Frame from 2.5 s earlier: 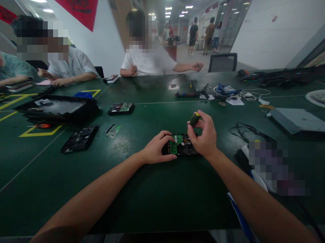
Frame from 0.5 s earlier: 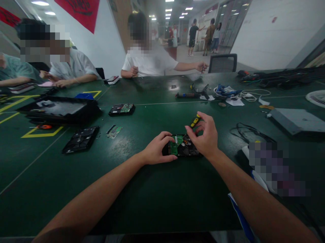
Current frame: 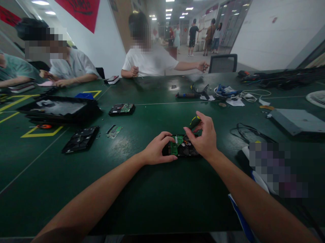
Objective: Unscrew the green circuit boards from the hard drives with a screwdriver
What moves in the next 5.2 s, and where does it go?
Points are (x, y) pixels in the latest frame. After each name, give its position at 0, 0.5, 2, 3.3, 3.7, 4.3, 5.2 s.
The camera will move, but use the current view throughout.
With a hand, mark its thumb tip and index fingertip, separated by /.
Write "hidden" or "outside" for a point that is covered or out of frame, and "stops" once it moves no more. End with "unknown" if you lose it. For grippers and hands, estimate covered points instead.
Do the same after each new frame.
yellow and black screwdriver: (193, 124) (194, 124) (202, 129) (203, 130) (202, 130) (199, 131) (188, 137)
black hard drive with green circuit board: (183, 146) (183, 147) (184, 146) (182, 144) (182, 145) (184, 152) (184, 154)
left hand: (176, 159)/(177, 142) (176, 159)/(177, 142) (177, 161)/(179, 138) (173, 151)/(175, 140) (171, 143)/(175, 140) stops
right hand: (188, 128)/(197, 111) (188, 129)/(196, 112) (198, 130)/(199, 131) (200, 130)/(201, 132) (200, 130)/(200, 131) (195, 131)/(195, 132) (184, 137)/(184, 138)

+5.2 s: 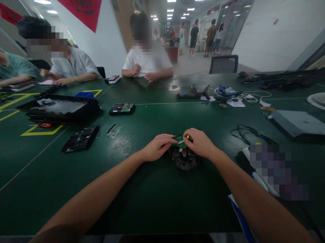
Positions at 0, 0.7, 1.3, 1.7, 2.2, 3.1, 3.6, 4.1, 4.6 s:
yellow and black screwdriver: (189, 138) (193, 130) (199, 123) (200, 120) (198, 121) (196, 123) stops
left hand: (170, 144)/(179, 143) (170, 144)/(179, 143) (176, 151)/(179, 144) (186, 178)/(180, 142) (181, 173)/(181, 140) stops
right hand: (185, 137)/(184, 139) (190, 132)/(189, 129) (194, 124)/(197, 115) (197, 124)/(203, 107) (194, 125)/(202, 109) (193, 127)/(197, 110) stops

